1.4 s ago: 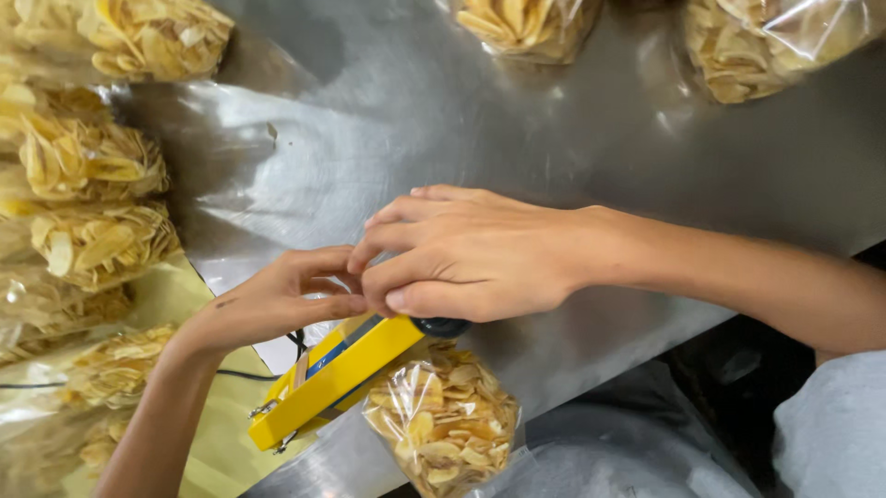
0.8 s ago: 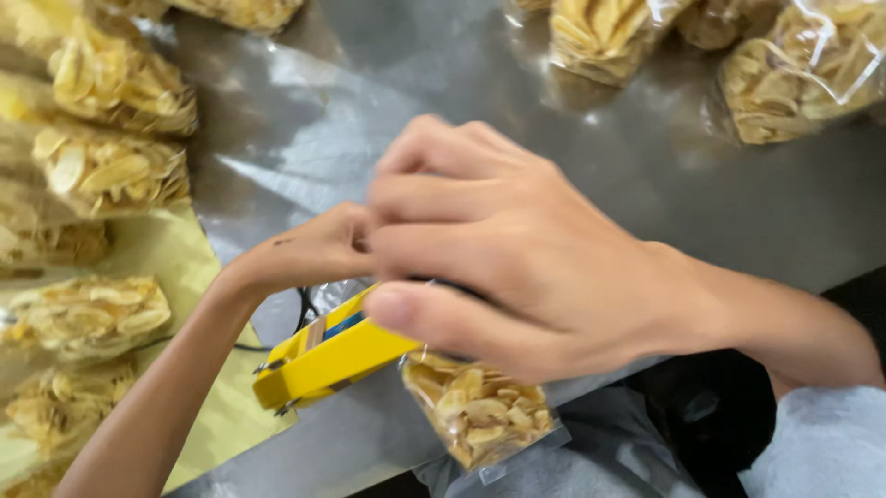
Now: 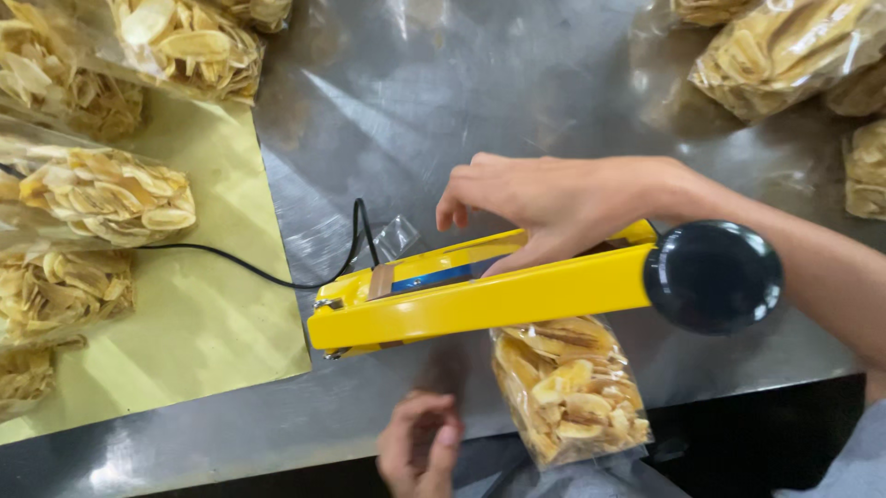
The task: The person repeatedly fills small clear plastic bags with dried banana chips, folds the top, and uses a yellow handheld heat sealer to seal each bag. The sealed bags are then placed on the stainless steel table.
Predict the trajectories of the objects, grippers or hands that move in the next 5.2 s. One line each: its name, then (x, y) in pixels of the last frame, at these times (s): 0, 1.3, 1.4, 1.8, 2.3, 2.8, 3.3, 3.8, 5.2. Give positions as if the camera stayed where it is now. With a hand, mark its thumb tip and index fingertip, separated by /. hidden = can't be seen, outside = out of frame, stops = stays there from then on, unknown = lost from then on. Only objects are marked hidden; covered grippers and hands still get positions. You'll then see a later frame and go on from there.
clear bag of banana chips: (568, 387) (562, 385) (566, 390) (566, 398) (615, 397) (621, 397) (620, 413) (623, 409) (679, 442)
left hand: (448, 424)/(442, 403) (498, 384)/(505, 342) (506, 397)/(512, 339) (536, 440)/(529, 343) (566, 422)/(561, 340) (583, 405)/(567, 372) (561, 397)/(554, 354) (565, 394)/(555, 349) (577, 421)/(528, 406)
right hand: (489, 287)/(446, 227) (550, 277)/(506, 205) (548, 288)/(509, 237) (556, 283)/(548, 260) (650, 376)/(660, 346) (632, 401)/(629, 379) (625, 411)/(614, 371) (623, 407)/(610, 353) outside

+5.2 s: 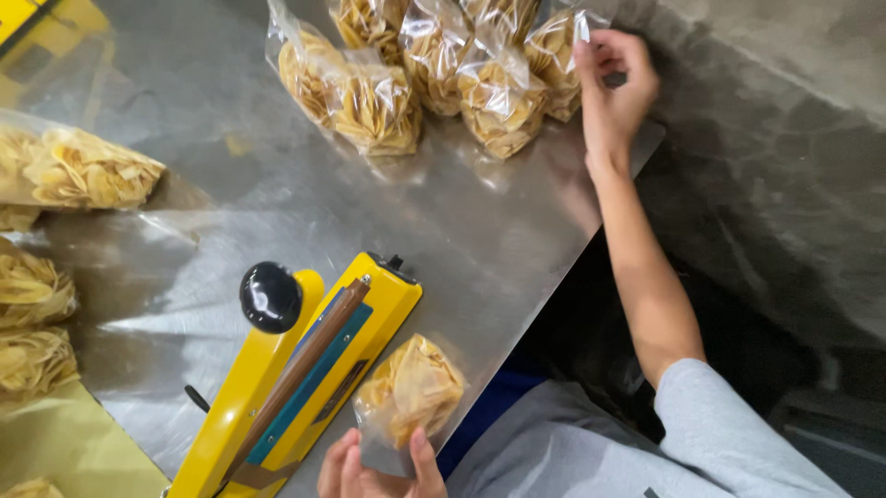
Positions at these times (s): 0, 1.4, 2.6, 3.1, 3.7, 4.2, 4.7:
clear bag of banana chips: (413, 391) (404, 386) (402, 379) (390, 381) (396, 386) (377, 410) (372, 399)
clear bag of banana chips: (501, 104) (501, 104) (476, 95) (480, 124) (474, 111) stops
left hand: (414, 427)/(349, 448) (408, 420)/(353, 422) (408, 413)/(356, 409) (401, 411)/(345, 408) (434, 412)/(331, 383) (411, 428)/(335, 388) (379, 435)/(358, 383)
right hand: (581, 39)/(593, 29) (562, 86)/(579, 54) (530, 88)/(500, 79) (436, 111)/(440, 85) (444, 282)/(411, 234) (364, 370)/(361, 352) (317, 331)/(309, 288)

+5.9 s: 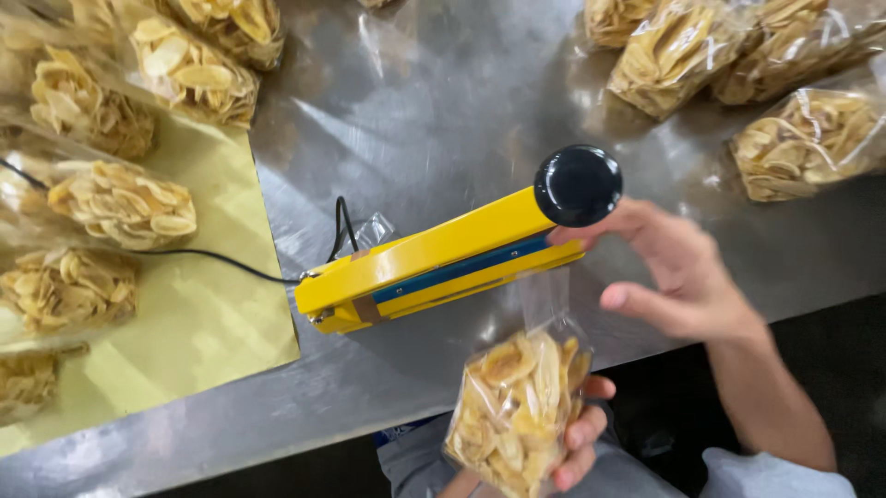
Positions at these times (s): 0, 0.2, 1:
clear bag of banana chips: (515, 408) (539, 406) (519, 326)
left hand: (494, 369)/(609, 389) (491, 364)/(602, 360) (508, 369)/(482, 297)
right hand: (596, 298)/(578, 240) (561, 299)/(553, 268) (617, 154)/(608, 132)

